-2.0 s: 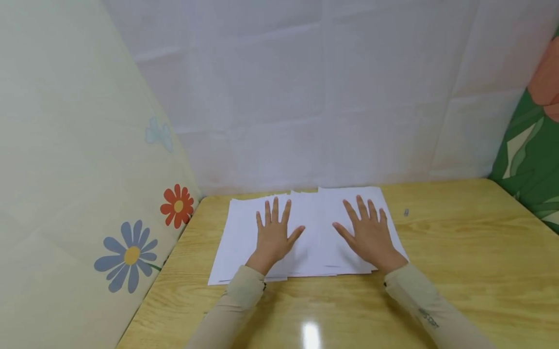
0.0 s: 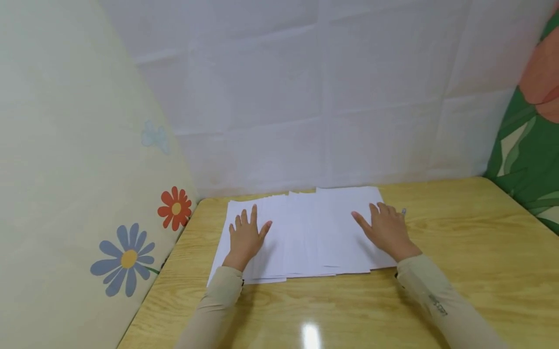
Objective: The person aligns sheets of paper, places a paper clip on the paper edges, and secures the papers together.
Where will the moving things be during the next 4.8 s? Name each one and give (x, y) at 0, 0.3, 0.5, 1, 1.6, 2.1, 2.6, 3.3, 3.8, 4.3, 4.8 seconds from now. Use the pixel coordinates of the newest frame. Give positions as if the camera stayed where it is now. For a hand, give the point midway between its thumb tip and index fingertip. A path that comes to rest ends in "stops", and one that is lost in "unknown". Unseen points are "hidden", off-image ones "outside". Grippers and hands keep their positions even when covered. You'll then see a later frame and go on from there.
left hand: (264, 215) (256, 216) (247, 218) (238, 228) (227, 233) (224, 234) (222, 232) (222, 231) (224, 229) (227, 227) (228, 227)
right hand: (367, 210) (373, 214) (378, 219) (390, 226) (399, 230) unknown

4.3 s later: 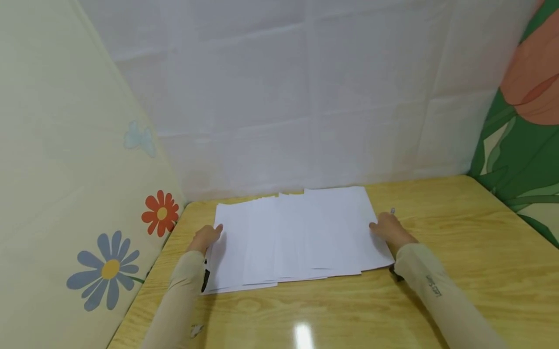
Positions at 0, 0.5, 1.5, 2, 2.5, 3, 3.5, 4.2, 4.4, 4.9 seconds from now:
left hand: (215, 231) (217, 231) (227, 226) (232, 226) (235, 224) (239, 225) (244, 225) (251, 225) (254, 226) (258, 226)
right hand: (382, 226) (380, 228) (374, 230) (371, 229) (368, 228) (366, 230) (362, 229) (359, 232) stops

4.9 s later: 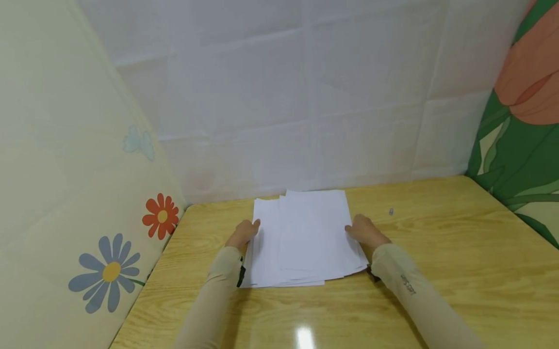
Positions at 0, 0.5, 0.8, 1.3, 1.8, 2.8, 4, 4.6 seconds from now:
left hand: (257, 227) (259, 225) (260, 224) (263, 224) (268, 224) stops
right hand: (355, 232) (352, 232) (351, 232) (349, 233) (346, 233) stops

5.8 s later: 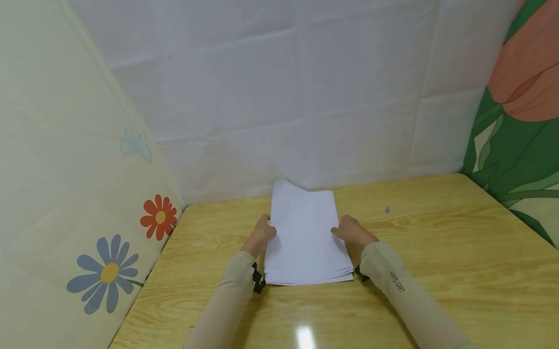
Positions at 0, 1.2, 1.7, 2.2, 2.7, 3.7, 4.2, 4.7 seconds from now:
stack of white paper sheets: (306, 235) (307, 201) (306, 191) (306, 194) stops
left hand: (275, 228) (278, 204) (273, 199) (276, 203) (280, 210) (260, 171) (260, 171) (261, 175)
right hand: (341, 232) (341, 194) (342, 194) (341, 197) (342, 199) (343, 167) stops

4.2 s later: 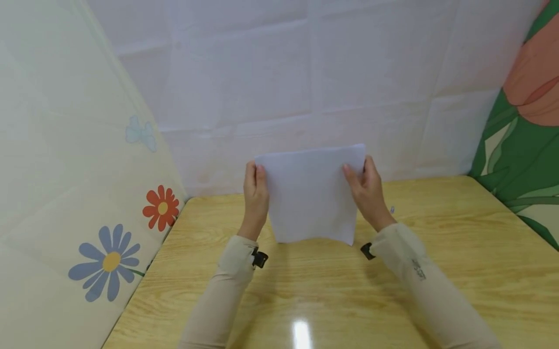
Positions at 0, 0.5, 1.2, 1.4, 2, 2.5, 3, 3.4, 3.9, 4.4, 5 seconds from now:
stack of white paper sheets: (311, 197) (311, 196) (312, 197) (311, 197) (312, 197) (313, 198) (315, 210) (321, 239) (320, 247) (319, 251) (319, 253)
left hand: (265, 167) (267, 171) (270, 176) (270, 174) (268, 165) (268, 174) (265, 176) (272, 188) (282, 197) stops
right hand: (352, 163) (352, 163) (356, 152) (355, 152) (356, 153) (361, 151) (363, 153) (360, 166) (370, 180) (382, 190) (392, 203)

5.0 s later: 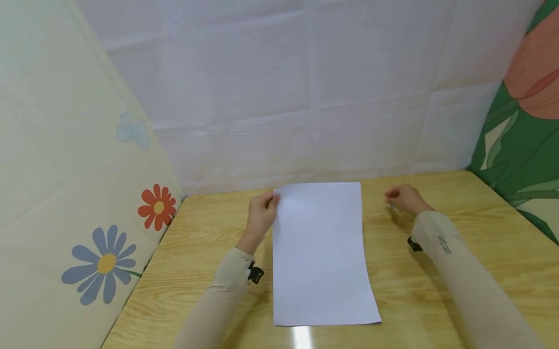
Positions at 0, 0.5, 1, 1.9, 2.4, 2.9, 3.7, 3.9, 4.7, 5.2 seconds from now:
small paper clip: (390, 206) hidden hidden hidden (382, 194) (370, 172) (317, 173) (307, 177) (291, 183) (290, 185)
left hand: (282, 199) (282, 199) (283, 199) (281, 201) (282, 199) (282, 201) (288, 200) (290, 200) (292, 194) (293, 196)
right hand: (392, 199) (394, 207) (396, 210) unknown

